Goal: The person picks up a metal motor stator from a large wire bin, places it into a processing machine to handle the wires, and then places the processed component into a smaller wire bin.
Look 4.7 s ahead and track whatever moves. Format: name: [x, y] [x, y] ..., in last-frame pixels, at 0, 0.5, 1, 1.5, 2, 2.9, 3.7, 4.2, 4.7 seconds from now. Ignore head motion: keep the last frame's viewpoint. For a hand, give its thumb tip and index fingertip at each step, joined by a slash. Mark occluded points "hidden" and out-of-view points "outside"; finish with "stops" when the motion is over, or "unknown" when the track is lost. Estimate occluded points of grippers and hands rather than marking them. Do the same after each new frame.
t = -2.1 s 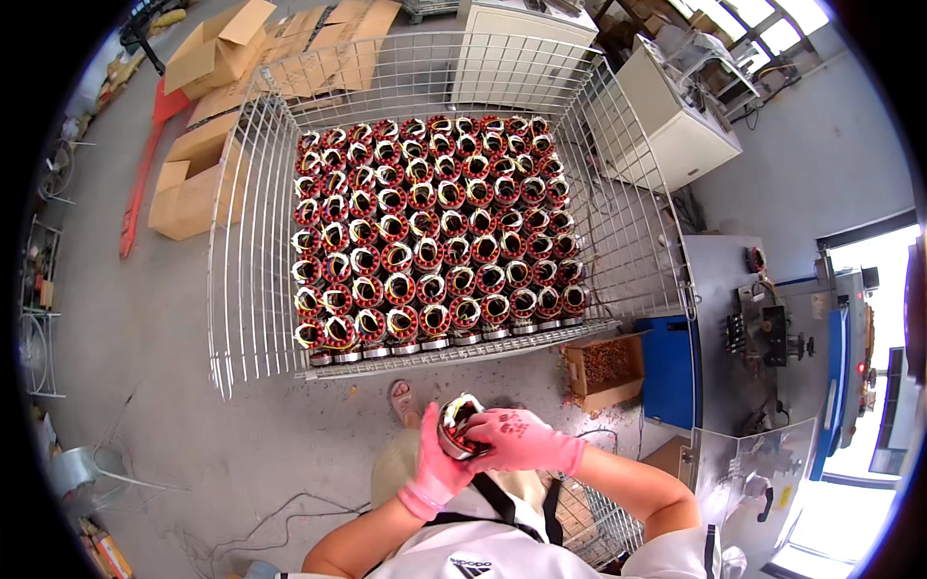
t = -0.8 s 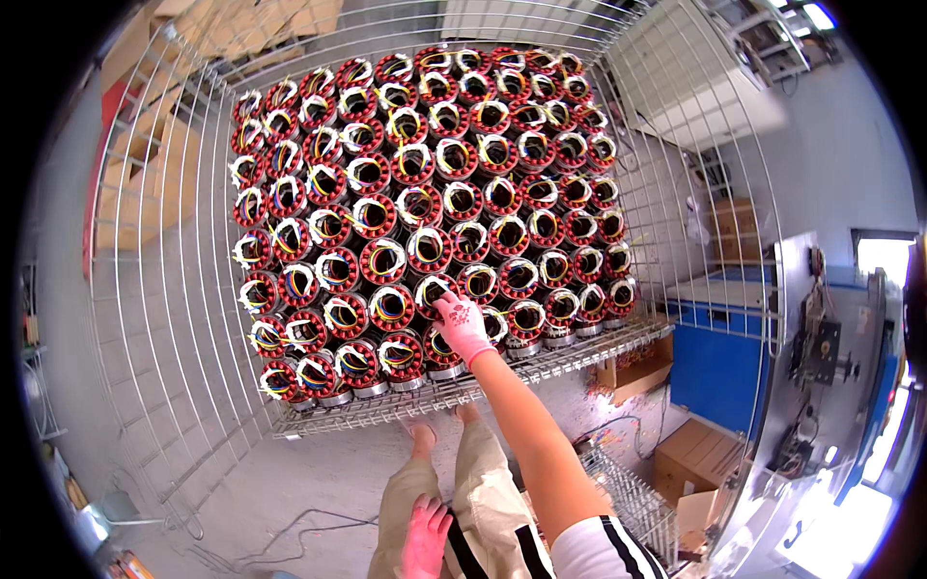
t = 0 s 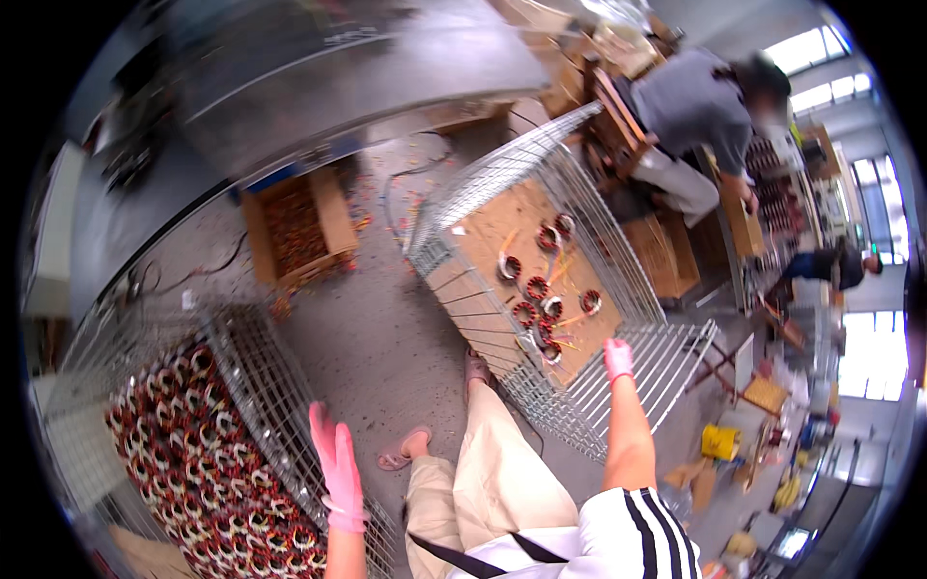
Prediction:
red-wound metal stator with wires: [510, 269] [510, 269] [505, 283] [533, 342] [243, 472] [103, 183] [123, 103] stops
left hand: [338, 429]/[315, 406] [442, 238]/[397, 225] [434, 241]/[395, 226] [478, 304]/[496, 307] [73, 399]/[87, 412] [58, 201]/[73, 223] [99, 194]/[100, 184] [106, 190]/[105, 178] [153, 226]/[145, 197]
right hand: [605, 339]/[605, 342] [511, 289]/[516, 287] [505, 290]/[508, 292] [507, 335]/[500, 326] [221, 530]/[213, 477] [101, 192]/[131, 148] [132, 109]/[135, 85] [99, 159]/[109, 168] [126, 156]/[132, 148]

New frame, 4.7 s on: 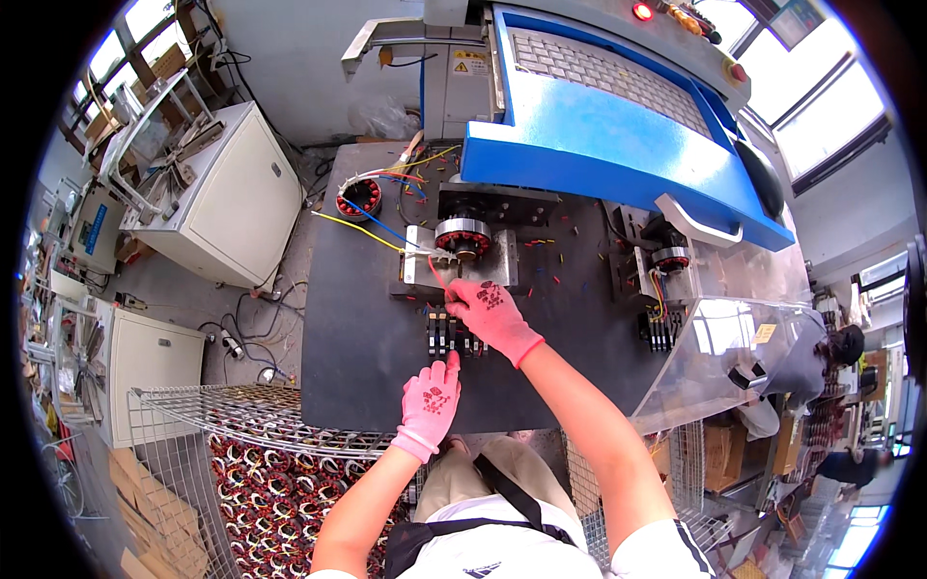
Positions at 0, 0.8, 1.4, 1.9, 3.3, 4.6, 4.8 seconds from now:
clear sliding safety cover: [729, 352] [729, 352] [729, 352] [729, 352] [715, 323] [456, 342] [462, 350]
left hand: [456, 385]/[452, 352] [463, 389]/[459, 357] [446, 383]/[440, 350] [406, 303]/[435, 290] [406, 364]/[394, 350] [614, 448]/[608, 425] [649, 395]/[645, 367]
right hand: [450, 307]/[456, 300] [440, 299]/[442, 307] [443, 310]/[451, 305] [434, 294]/[425, 311] [788, 360]/[792, 349] [591, 432]/[580, 420] [654, 365]/[653, 343]

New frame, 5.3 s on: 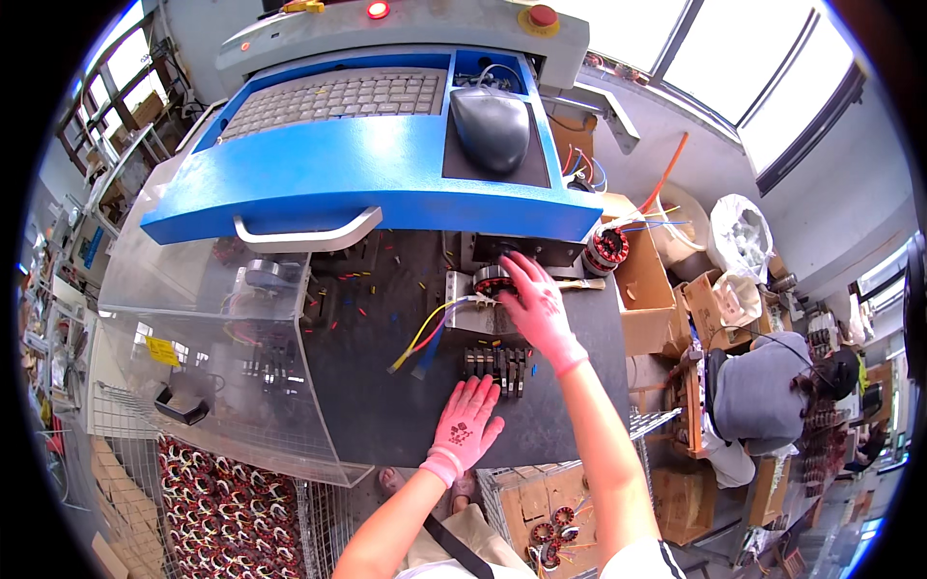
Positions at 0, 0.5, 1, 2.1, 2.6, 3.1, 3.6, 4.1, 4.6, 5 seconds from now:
red-wound metal stator with wires: [495, 282] [481, 476] outside outside [300, 565] [301, 566] hidden hidden hidden hidden
left hand: [505, 419]/[501, 384] [414, 480]/[472, 467] outside/[373, 559] outside outside outside outside [500, 533]/[496, 508] [512, 506]/[510, 487] [517, 510]/[518, 492]
right hand: [507, 294]/[506, 265] [496, 472]/[499, 442] [358, 543]/[354, 525] outside [314, 571]/[314, 569] [312, 573]/[312, 570] [385, 550]/[384, 544] [553, 564]/[548, 566] [515, 525]/[541, 524] [556, 530]/[555, 530]

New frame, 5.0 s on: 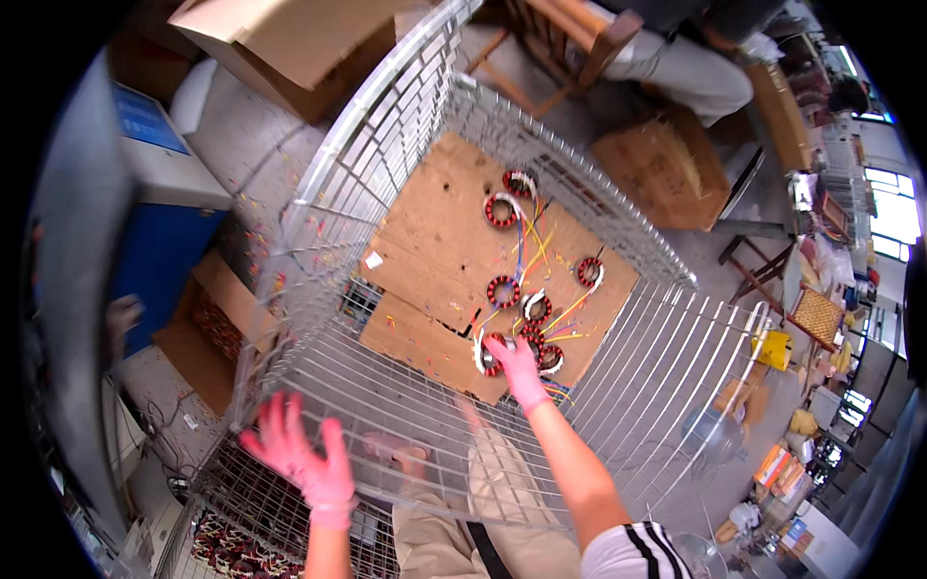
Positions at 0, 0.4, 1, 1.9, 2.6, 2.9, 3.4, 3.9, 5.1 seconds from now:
red-wound metal stator with wires: [494, 355] outside outside hidden hidden hidden hidden hidden hidden
left hand: [328, 421]/[296, 395] outside outside unknown
right hand: [493, 339]/[499, 335] outside unknown

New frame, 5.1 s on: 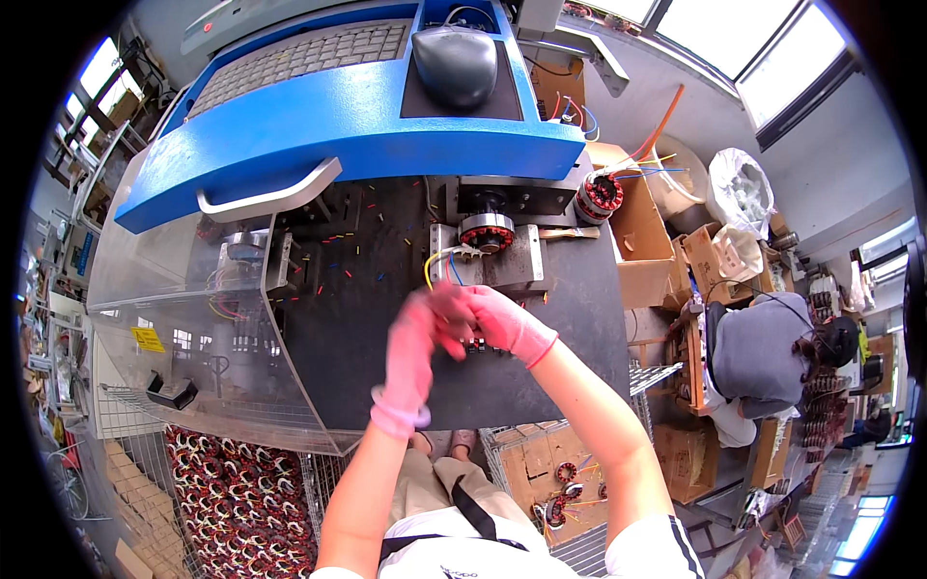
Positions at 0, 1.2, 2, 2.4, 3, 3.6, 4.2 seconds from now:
red-wound metal stator with wires: [239, 253] [239, 253] [239, 253] [239, 253] [239, 253] [232, 424] outside
clear sliding safety cover: [196, 359] [196, 359] [482, 322] [562, 308] [486, 356] stops
left hand: [409, 304]/[448, 292] [453, 446]/[450, 417] [308, 436]/[301, 424] [269, 382]/[248, 358] [274, 373]/[259, 344] [207, 425]/[222, 392] outside/[288, 553]
right hand: [446, 289]/[439, 309] [356, 446]/[352, 401] [651, 390]/[627, 398] [691, 378]/[696, 370] [242, 253]/[251, 243] [221, 400]/[223, 372] [254, 541]/[248, 526]

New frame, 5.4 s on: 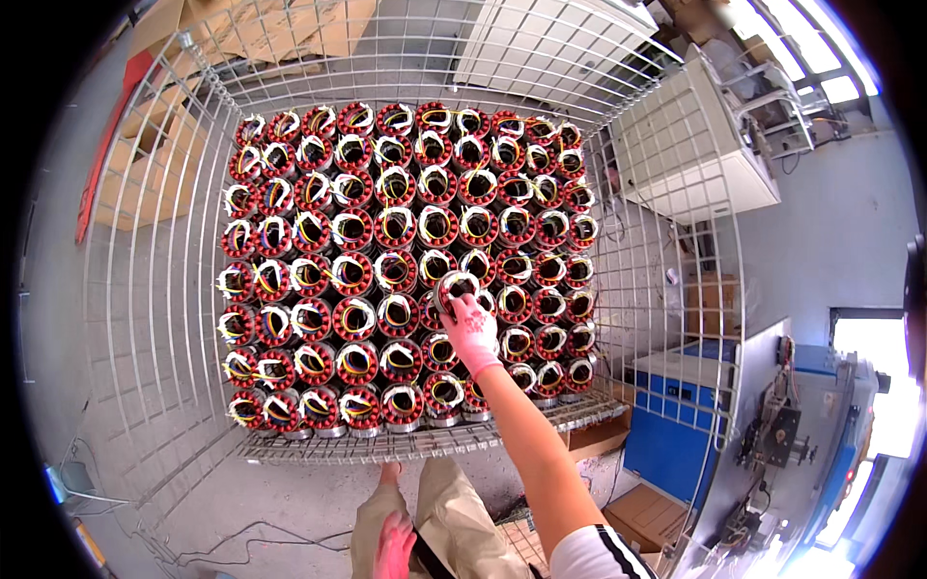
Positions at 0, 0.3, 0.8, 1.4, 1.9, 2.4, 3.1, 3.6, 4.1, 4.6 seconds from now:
red-wound metal stator with wires: [459, 295] [442, 267] [442, 270] [434, 267] [438, 318] hidden hidden hidden hidden hidden
right hand: [442, 316]/[451, 306] [421, 278]/[436, 278] [422, 273]/[435, 278] [418, 259]/[428, 268] [498, 342]/[498, 330] outside [455, 578]/[450, 577] outside outside outside

